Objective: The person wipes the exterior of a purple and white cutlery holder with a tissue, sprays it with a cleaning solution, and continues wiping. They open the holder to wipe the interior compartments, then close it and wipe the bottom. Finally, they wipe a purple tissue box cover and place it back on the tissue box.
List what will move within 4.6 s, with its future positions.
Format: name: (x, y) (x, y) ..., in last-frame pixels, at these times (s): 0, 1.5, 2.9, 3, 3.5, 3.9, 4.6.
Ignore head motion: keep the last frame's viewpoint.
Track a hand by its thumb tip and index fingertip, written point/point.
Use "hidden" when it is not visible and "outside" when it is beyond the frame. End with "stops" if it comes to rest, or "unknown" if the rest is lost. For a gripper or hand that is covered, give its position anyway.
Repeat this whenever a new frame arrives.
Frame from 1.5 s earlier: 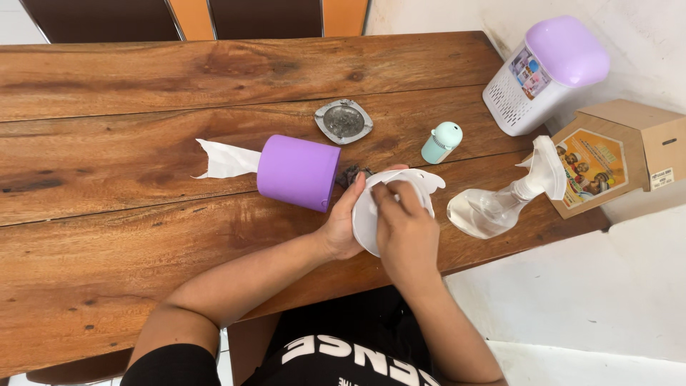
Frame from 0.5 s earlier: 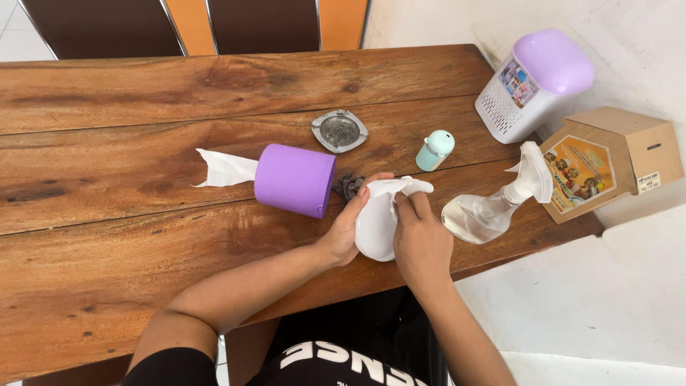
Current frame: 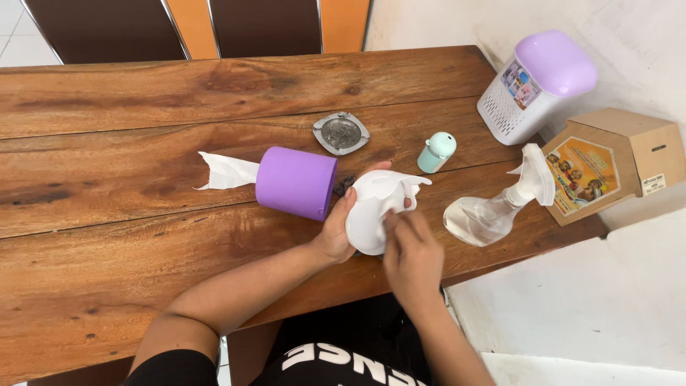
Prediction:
white panda-shaped tissue holder base: (377, 210) (380, 211) (380, 213) (382, 215) (390, 218) (393, 219) (401, 230)
crumpled white tissue: (389, 207) (391, 225) (400, 218) (393, 225) (363, 255) (362, 259) hidden
left hand: (351, 186)/(391, 165) (361, 197)/(394, 169) (360, 203)/(391, 170) (362, 211)/(392, 171) (369, 235)/(390, 178) (368, 234)/(392, 180) (376, 253)/(402, 195)
right hand: (389, 229)/(385, 217) (403, 225)/(399, 209) (402, 218)/(407, 206) (400, 221)/(405, 210) (371, 250)/(372, 241) (371, 249)/(369, 240) (385, 245)/(384, 228)

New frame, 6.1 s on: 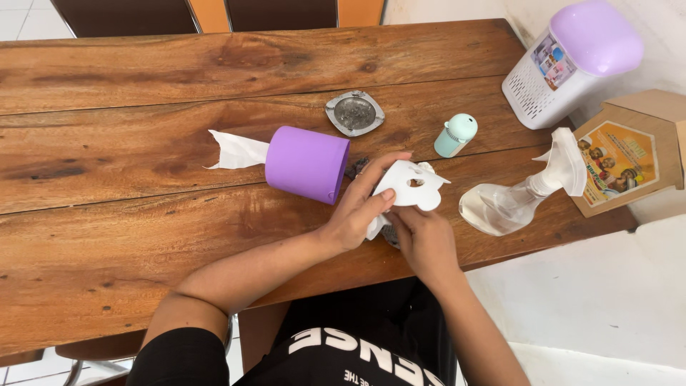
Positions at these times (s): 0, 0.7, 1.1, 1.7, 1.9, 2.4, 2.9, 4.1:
white panda-shaped tissue holder base: (405, 191) (401, 190) (390, 201) (382, 214) (382, 196) (378, 182) (389, 202) (392, 203)
crumpled white tissue: (376, 226) (379, 219) (369, 235) (346, 256) (367, 245) (415, 239) (388, 235) (395, 177)
left hand: (390, 195)/(406, 154) (382, 192)/(407, 151) (350, 218)/(397, 158) (333, 236)/(382, 177) (335, 215)/(385, 156) (326, 161)/(389, 128) (339, 166)/(414, 157) (358, 169)/(408, 155)
right hand: (393, 216)/(392, 208) (400, 211)/(399, 202) (386, 234)/(379, 225) (355, 252)/(354, 251) (375, 238)/(370, 235) (426, 231)/(417, 220) (395, 247)/(397, 227) (399, 189)/(403, 169)

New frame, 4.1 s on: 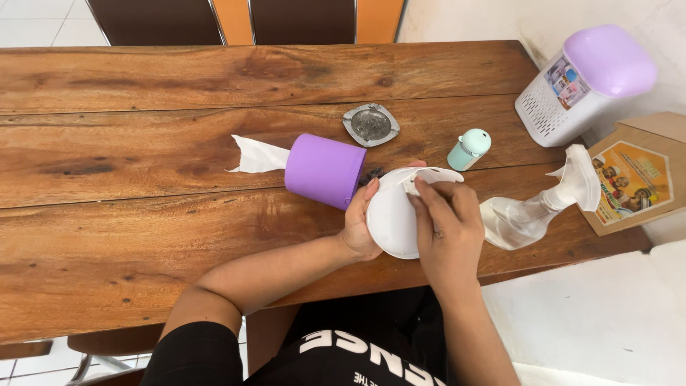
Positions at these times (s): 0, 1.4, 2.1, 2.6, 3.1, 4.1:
white panda-shaped tissue holder base: (405, 212) (409, 227) (412, 232) (414, 233) (405, 234) (400, 220)
crumpled white tissue: (411, 187) (407, 198) (395, 205) (382, 223) (376, 226) (386, 231)
left hand: (374, 178)/(423, 167) (386, 179)/(434, 185) (382, 175)/(440, 194) (389, 180)/(435, 204) (378, 187)/(419, 208) (370, 185)/(414, 185)
right hand: (413, 198)/(418, 179) (410, 203)/(413, 196) (401, 214)/(402, 205) (393, 228)/(394, 218) (384, 229)/(385, 221) (399, 235)/(396, 227)

